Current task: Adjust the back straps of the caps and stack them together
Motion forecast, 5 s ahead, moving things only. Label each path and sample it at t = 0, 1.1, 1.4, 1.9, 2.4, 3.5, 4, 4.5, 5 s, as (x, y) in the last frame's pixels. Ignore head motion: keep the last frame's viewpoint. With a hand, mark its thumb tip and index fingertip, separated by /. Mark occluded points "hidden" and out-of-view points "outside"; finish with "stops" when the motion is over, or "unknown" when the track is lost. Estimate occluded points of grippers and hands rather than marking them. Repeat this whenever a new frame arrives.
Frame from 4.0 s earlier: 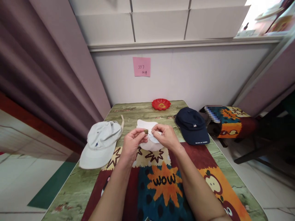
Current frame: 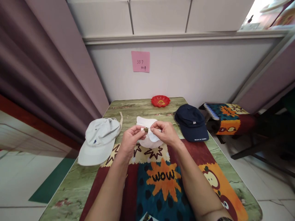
left hand: (147, 131)/(146, 129) (148, 131)/(146, 128) (149, 131)/(148, 129) (150, 133)/(150, 127) (146, 134)/(147, 131) (148, 135)/(147, 128) (150, 135)/(147, 129) (150, 132)/(147, 134) (143, 138)/(143, 133)
right hand: (152, 130)/(151, 131) (152, 130)/(152, 132) (149, 132)/(150, 131) (150, 132)/(148, 130) (154, 133)/(153, 133) (152, 130)/(152, 133) (150, 130)/(149, 132) (150, 132)/(149, 133) (158, 143)/(155, 130)

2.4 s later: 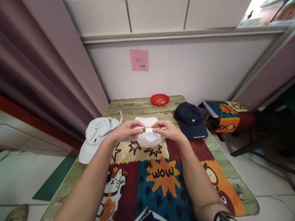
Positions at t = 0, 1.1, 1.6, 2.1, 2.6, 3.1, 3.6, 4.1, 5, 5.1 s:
white cap with black CK logo: (149, 133) (149, 133) (149, 133) (149, 133) (149, 133) (148, 135) (145, 141) (142, 137) stops
left hand: (145, 132)/(146, 130) (147, 133)/(146, 127) (149, 133)/(147, 127) (149, 130)/(146, 132) (142, 136)/(143, 132) (135, 132)/(137, 128) (120, 122)/(139, 118) (124, 121)/(140, 116) (110, 128)/(134, 117) (112, 128)/(135, 118)
right hand: (153, 131)/(152, 131) (151, 129)/(151, 131) (149, 129)/(148, 130) (149, 130)/(148, 132) (157, 141)/(154, 129) (160, 133)/(157, 130) (159, 116)/(149, 117) (156, 118)/(143, 120) stops

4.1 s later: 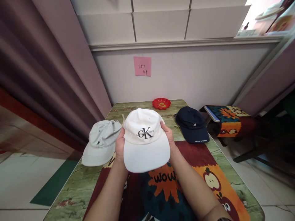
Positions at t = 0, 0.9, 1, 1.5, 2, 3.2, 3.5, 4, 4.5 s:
white cap with black CK logo: (145, 139) (144, 141) (145, 141) (137, 133) (186, 95) (194, 121) (193, 121) (192, 120) (190, 123)
left hand: (129, 124)/(144, 119) (116, 130)/(138, 120) (118, 130)/(139, 121) (115, 129)/(129, 119) (153, 158)/(153, 155) (152, 159)/(154, 158) stops
right hand: (159, 122)/(146, 123) (157, 123)/(145, 123) (157, 123)/(145, 123) (164, 138)/(156, 136) (201, 114)/(200, 109) (205, 133)/(207, 134) (205, 135)/(210, 137) (200, 133)/(203, 134) (198, 138)/(198, 139)

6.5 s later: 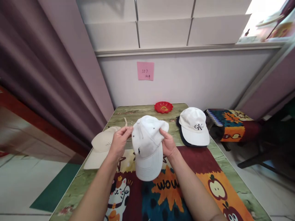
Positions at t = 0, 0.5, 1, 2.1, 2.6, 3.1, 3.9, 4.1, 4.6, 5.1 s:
pale grey-white cap with small navy polo logo: (148, 146) (155, 154) (150, 149) (150, 140) (152, 139) stops
left hand: (133, 128)/(132, 133) (123, 139)/(144, 133) (133, 125)/(142, 128) (146, 139)/(146, 138) (144, 138)/(143, 132) (146, 136)/(146, 134) (152, 137)/(151, 132) (152, 137)/(150, 134) stops
right hand: (159, 129)/(151, 128) (169, 125)/(156, 124) (167, 124)/(160, 124) (155, 138)/(156, 140) (160, 131)/(158, 129) (162, 127)/(162, 129) (157, 132)/(158, 136) (159, 131)/(159, 134) (158, 134)/(158, 137) (157, 134)/(156, 137)

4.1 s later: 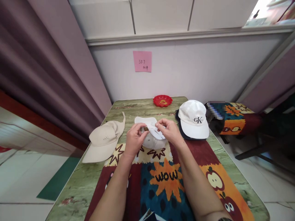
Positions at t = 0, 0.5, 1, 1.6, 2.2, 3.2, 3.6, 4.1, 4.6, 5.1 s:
left hand: (148, 131)/(147, 128) (148, 132)/(146, 129) (147, 133)/(145, 128) (147, 134)/(142, 130) (145, 132)/(142, 133) (141, 130)/(138, 130) (142, 130)/(139, 130) (143, 130)/(141, 130) (143, 130)/(141, 130) (145, 131)/(142, 131)
right hand: (156, 125)/(156, 128) (155, 128)/(155, 131) (154, 128)/(153, 131) (152, 130)/(153, 134) (156, 124)/(155, 127) (148, 127)/(150, 128) (148, 129)/(148, 131) (149, 132)/(149, 134) (151, 131)/(151, 132) (150, 131)/(149, 131)

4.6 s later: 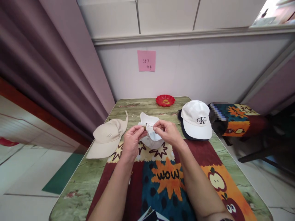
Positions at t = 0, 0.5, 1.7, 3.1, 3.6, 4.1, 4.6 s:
left hand: (146, 128)/(143, 128) (148, 129)/(145, 129) (152, 128)/(152, 124) (151, 132)/(151, 131) (147, 130)/(147, 131) stops
right hand: (154, 129)/(153, 130) (152, 129)/(151, 130) (151, 131)/(152, 132) (152, 132)/(153, 134) (156, 128)/(157, 135) (152, 132)/(153, 133) (154, 132)/(154, 133)

